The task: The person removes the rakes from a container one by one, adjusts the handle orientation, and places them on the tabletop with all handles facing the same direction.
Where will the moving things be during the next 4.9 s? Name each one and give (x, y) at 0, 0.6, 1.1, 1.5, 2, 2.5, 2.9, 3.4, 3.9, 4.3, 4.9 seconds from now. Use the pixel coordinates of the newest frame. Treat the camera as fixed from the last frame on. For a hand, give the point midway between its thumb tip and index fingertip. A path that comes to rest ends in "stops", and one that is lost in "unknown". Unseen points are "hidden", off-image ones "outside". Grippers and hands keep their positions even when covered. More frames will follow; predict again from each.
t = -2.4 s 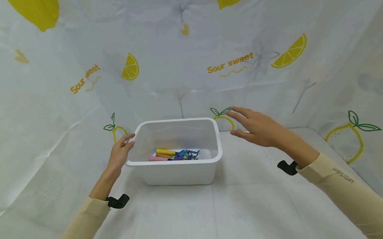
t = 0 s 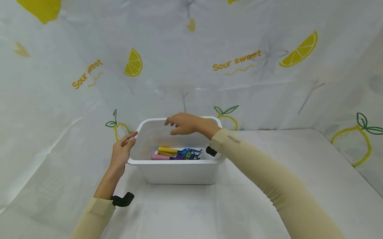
blue rake with yellow handle: (179, 151) (179, 151) (179, 151) (179, 151) (178, 153) (179, 153) (179, 150) (175, 145) (172, 140) (171, 138) (169, 134)
right hand: (171, 131) (169, 138) (171, 142) (172, 147) (173, 152) (178, 154) (176, 151) (174, 145) (168, 139) (166, 137) (164, 133)

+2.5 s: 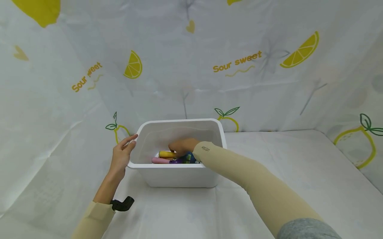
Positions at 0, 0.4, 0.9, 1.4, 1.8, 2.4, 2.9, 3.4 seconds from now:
blue rake with yellow handle: (180, 155) (179, 152) (176, 148) (173, 142) (171, 140) (169, 136) (176, 126) (193, 123)
right hand: (178, 156) (177, 153) (174, 147) (168, 141) (166, 139) (164, 136) (171, 126) (186, 123)

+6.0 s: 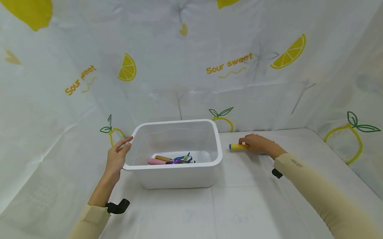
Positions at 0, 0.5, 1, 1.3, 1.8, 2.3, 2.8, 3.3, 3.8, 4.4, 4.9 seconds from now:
right hand: (248, 148) (248, 150) (249, 150) (249, 146) (249, 129) (237, 118) (217, 114) (201, 120) (189, 126) (172, 132) (168, 141)

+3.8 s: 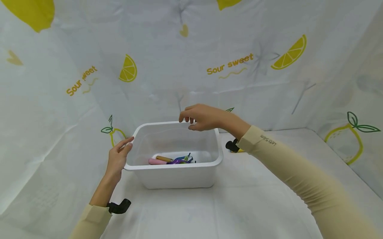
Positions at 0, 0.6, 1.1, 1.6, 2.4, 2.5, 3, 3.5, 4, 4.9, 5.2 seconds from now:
green rake with wooden handle: (174, 161) (174, 161) (174, 161) (174, 161) (174, 161) (174, 161) (173, 160) (173, 160) (170, 156) (172, 149) (173, 148)
right hand: (190, 126) (173, 132) (169, 141) (167, 145) (166, 158) (166, 158) (173, 164) (173, 162) (172, 160) (173, 150) (174, 150)

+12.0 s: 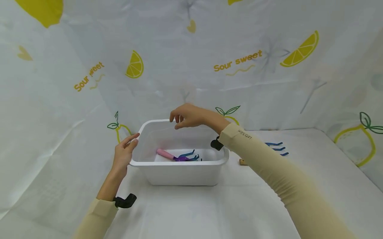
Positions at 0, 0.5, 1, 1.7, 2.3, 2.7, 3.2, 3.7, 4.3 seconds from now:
purple rake with pink handle: (175, 159) (175, 159) (175, 159) (175, 159) (177, 160) (177, 160) (176, 161) (175, 158) (176, 150)
right hand: (178, 126) (170, 138) (170, 148) (175, 158) (178, 160) (178, 160) (176, 165) (175, 161) (173, 150)

